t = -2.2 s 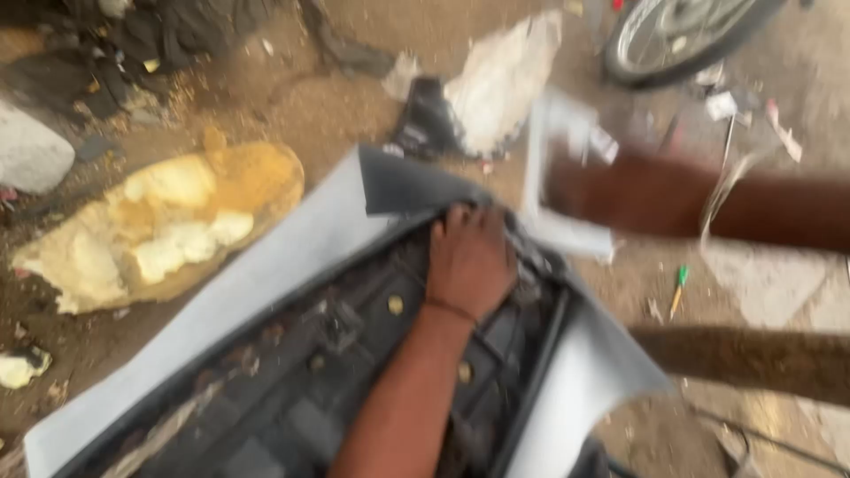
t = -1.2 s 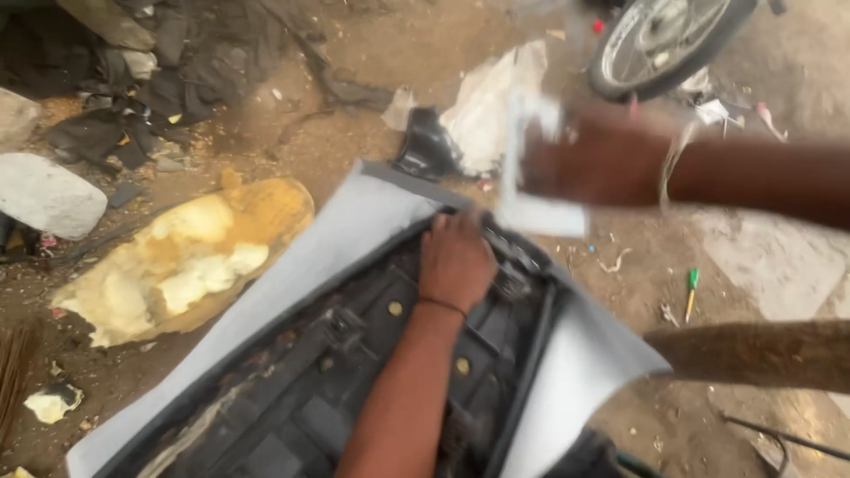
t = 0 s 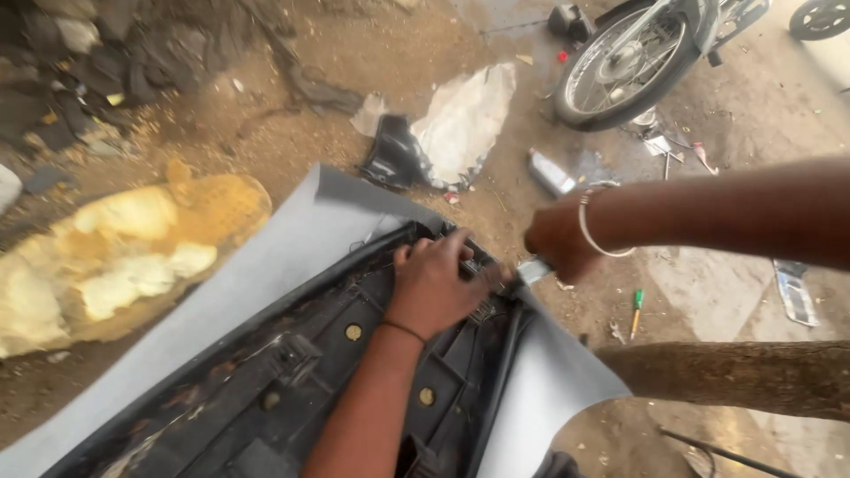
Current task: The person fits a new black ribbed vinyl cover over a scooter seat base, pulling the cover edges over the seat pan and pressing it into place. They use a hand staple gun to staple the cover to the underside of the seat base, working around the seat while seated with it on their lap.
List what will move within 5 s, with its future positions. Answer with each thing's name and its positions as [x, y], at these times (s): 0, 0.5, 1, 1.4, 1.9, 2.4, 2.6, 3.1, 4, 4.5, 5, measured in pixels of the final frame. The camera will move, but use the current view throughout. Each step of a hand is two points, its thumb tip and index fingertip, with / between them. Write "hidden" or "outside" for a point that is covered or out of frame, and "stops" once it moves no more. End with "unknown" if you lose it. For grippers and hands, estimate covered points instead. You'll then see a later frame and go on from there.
black scooter seat base: [305, 398] [327, 376] [333, 327] [366, 320] [359, 395] outside [252, 477] outside outside outside outside
black vinyl seat cover with grey backing: [359, 219] [337, 229] [341, 206] [383, 199] [555, 374] [493, 329] [471, 314] [478, 370] outside outside outside
silver staple gun: [531, 272] [510, 281] [511, 275] [608, 252] [603, 379] [536, 401] [515, 417] [485, 422] outside stops
left hand: [509, 273]/[466, 240] [497, 260]/[465, 238] [503, 264]/[465, 243] [495, 259]/[497, 234] [522, 304]/[541, 246] outside outside outside outside outside outside
right hand: [575, 266]/[575, 262] [542, 266]/[544, 268] [539, 269]/[536, 262] [597, 300]/[587, 266] [576, 383]/[568, 368] [527, 403]/[515, 358] [526, 401]/[503, 372] [493, 401]/[469, 380] outside outside outside

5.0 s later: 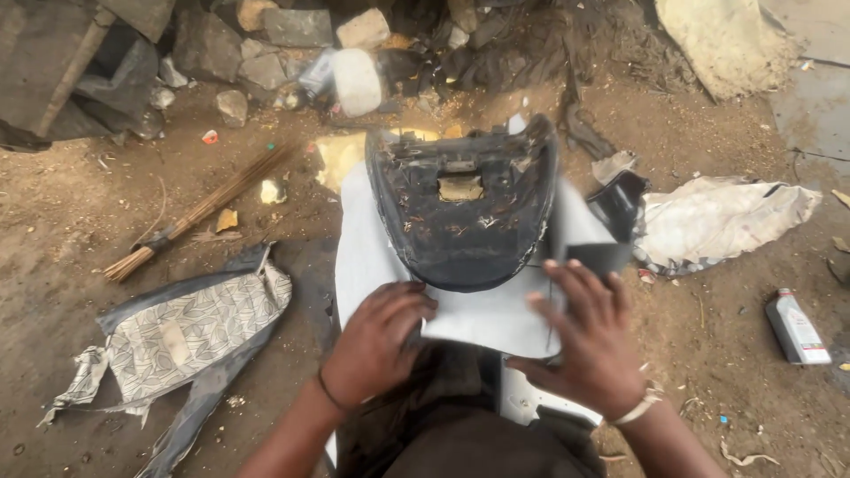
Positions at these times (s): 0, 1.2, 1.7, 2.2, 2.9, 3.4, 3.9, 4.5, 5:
black scooter seat base: [460, 206] [482, 216] [475, 206] [479, 177] [478, 164] [465, 142] [444, 85] [453, 58] [462, 119]
black vinyl seat cover with grey backing: [471, 319] [411, 323] [448, 314] [468, 274] [476, 248] [465, 220] [452, 146] [459, 103] [457, 180]
left hand: [417, 337]/[430, 310] [315, 378]/[334, 339] [418, 319]/[427, 271] [390, 301]/[423, 281] [418, 230]/[441, 172] [423, 184]/[449, 160] [426, 119]/[432, 105] [424, 92]/[427, 72] [410, 230]/[382, 182]
right hand: [521, 357]/[535, 301] [497, 348]/[497, 336] [499, 333]/[501, 323] [514, 286]/[528, 289] [507, 256]/[544, 228] [519, 209]/[539, 203] [493, 110]/[494, 83] [528, 105]/[519, 84] [544, 146]/[545, 134]

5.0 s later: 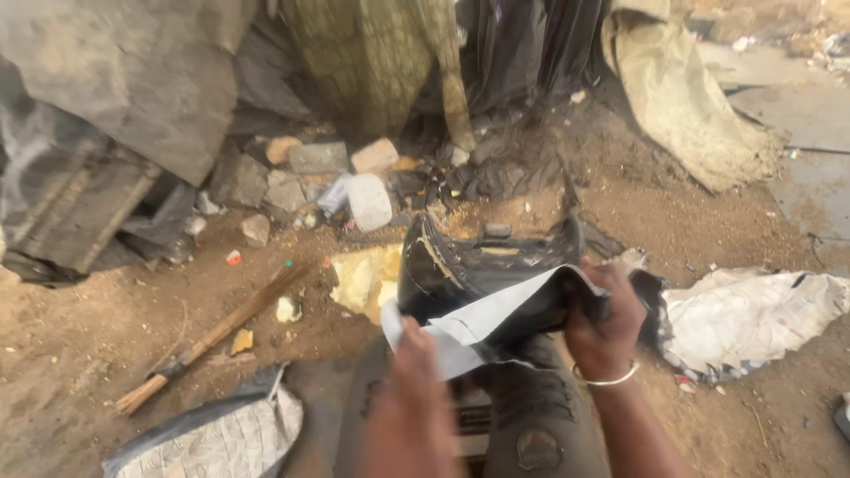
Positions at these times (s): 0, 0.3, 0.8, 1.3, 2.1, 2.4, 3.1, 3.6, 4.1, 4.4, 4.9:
black scooter seat base: [485, 259] [500, 257] [530, 325] [512, 321] [510, 339] [509, 349] [515, 363] [507, 323] [509, 319] [514, 320] [483, 313]
black vinyl seat cover with grey backing: [485, 321] [497, 313] [439, 408] [436, 394] outside outside outside [537, 463] [538, 466] [552, 464] [471, 474]
left hand: [441, 393]/[410, 349] [531, 339]/[435, 305] [286, 430]/[333, 381] unknown
right hand: [574, 284]/[574, 274] [572, 295]/[577, 282] [588, 410]/[600, 390] outside/[591, 450] outside outside/[573, 446] outside [581, 462]/[597, 458] [586, 435]/[598, 435] [574, 436]/[590, 425] [561, 427]/[577, 412]

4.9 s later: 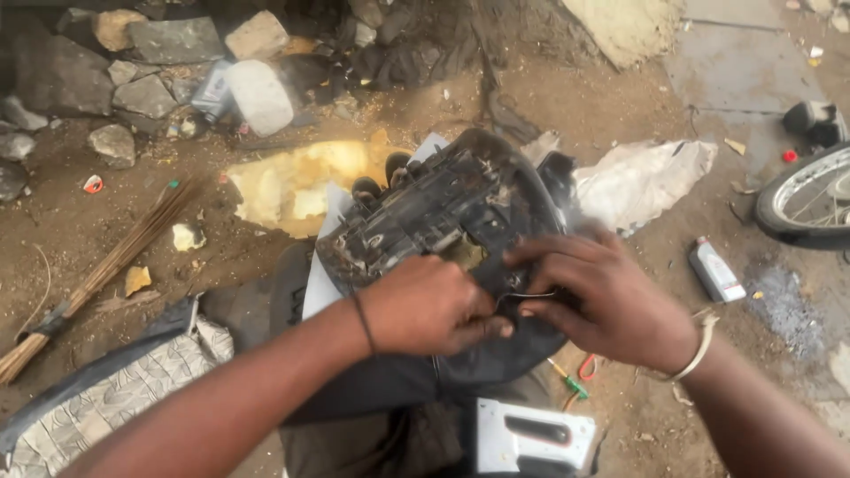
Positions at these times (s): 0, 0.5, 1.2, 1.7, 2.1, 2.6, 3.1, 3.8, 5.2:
black scooter seat base: [438, 219] [414, 236] [464, 206] [431, 253] [436, 277] [453, 258] [428, 270] [412, 269] [423, 237]
black vinyl seat cover with grey backing: [452, 372] [483, 370] [466, 314] [442, 372] [452, 385] [455, 376] [464, 391] [463, 386] [549, 264]
silver staple gun: [534, 438] [534, 438] [534, 438] [534, 438] [534, 438] [534, 438] [534, 438] [534, 438] [557, 367]
left hand: [504, 337]/[463, 332] [480, 360]/[454, 323] [466, 266]/[456, 251] [453, 350]/[424, 323] [450, 371]/[423, 351] [458, 333]/[442, 306] [463, 346]/[442, 327] [474, 342]/[449, 331] [510, 327]/[485, 342]
right hand: [529, 312]/[542, 295] [500, 333]/[495, 313] [506, 257]/[511, 248] [478, 323]/[483, 316] [468, 346]/[474, 336] [480, 319]/[485, 311] [521, 373]/[495, 268] [516, 369]/[520, 352] [585, 407]/[584, 360]

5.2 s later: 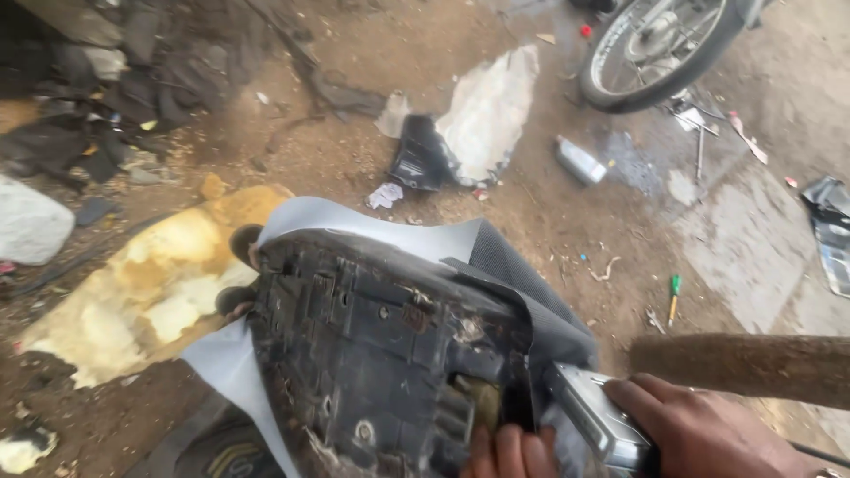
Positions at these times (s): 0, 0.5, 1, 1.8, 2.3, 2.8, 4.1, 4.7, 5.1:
black scooter seat base: [385, 358] [384, 360] [383, 362] [365, 359] [396, 366] [415, 380] [368, 350] [386, 347] [411, 359]
black vinyl seat cover with grey backing: [538, 319] [540, 316] [558, 356] [547, 339] [562, 338] [574, 364] [550, 344] [573, 325] [581, 365]
silver staple gun: [598, 418] [604, 415] [665, 449] [571, 402] [570, 401] [662, 436] [558, 435] [578, 420] [649, 458]
left hand: [544, 420]/[527, 451] [549, 418]/[534, 442] [538, 398]/[515, 416] [538, 411]/[523, 407] [616, 420]/[492, 365] [584, 446]/[529, 413] [554, 455]/[522, 430] [592, 458]/[531, 404] [607, 460]/[534, 361]
right hand: [648, 450]/[612, 391] [649, 444]/[619, 402] outside/[640, 401] [606, 426]/[586, 384] [612, 434]/[588, 386] outside/[647, 420] outside/[582, 433] [606, 468]/[599, 413] outside/[647, 431]

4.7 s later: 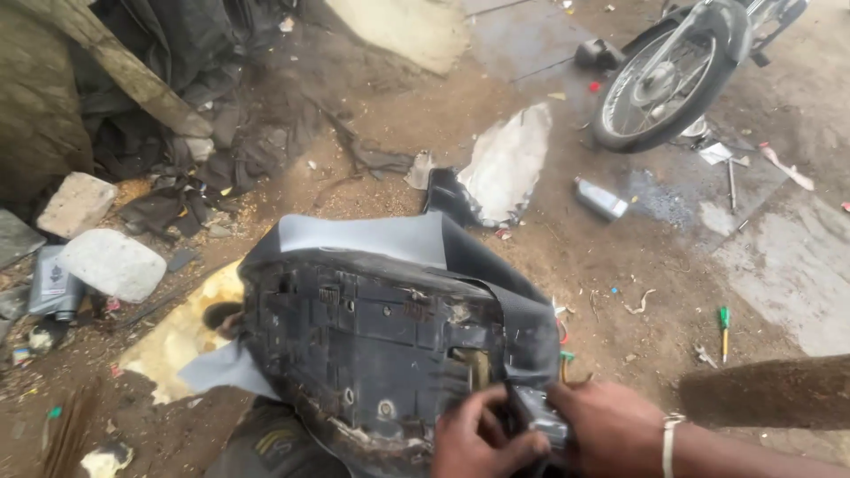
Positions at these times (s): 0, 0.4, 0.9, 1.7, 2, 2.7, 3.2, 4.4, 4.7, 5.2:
black scooter seat base: [372, 358] [395, 362] [396, 351] [372, 350] [391, 365] [410, 361] [391, 352] [412, 391] [443, 388] [460, 390]
black vinyl seat cover with grey backing: [525, 332] [535, 364] [530, 340] [520, 325] [527, 351] [551, 369] [530, 362] [555, 392] [571, 397] [583, 390]
silver staple gun: [537, 414] [599, 444] [560, 421] [549, 384] [606, 436] [606, 476] [568, 440] [635, 463] [701, 475] outside
left hand: [540, 441]/[499, 405] [554, 443]/[495, 365] [523, 433]/[499, 379] [554, 397]/[492, 356] [555, 441]/[497, 374] [524, 453]/[508, 437] [508, 427]/[494, 434] outside/[523, 440] outside/[540, 452] outside/[668, 409]
right hand: [559, 454]/[556, 408] outside/[595, 420] [589, 454]/[574, 396] [564, 407]/[553, 379] outside/[585, 422] outside/[596, 442] outside/[564, 428] outside/[604, 437] [746, 466]/[666, 451] [608, 466]/[581, 471]

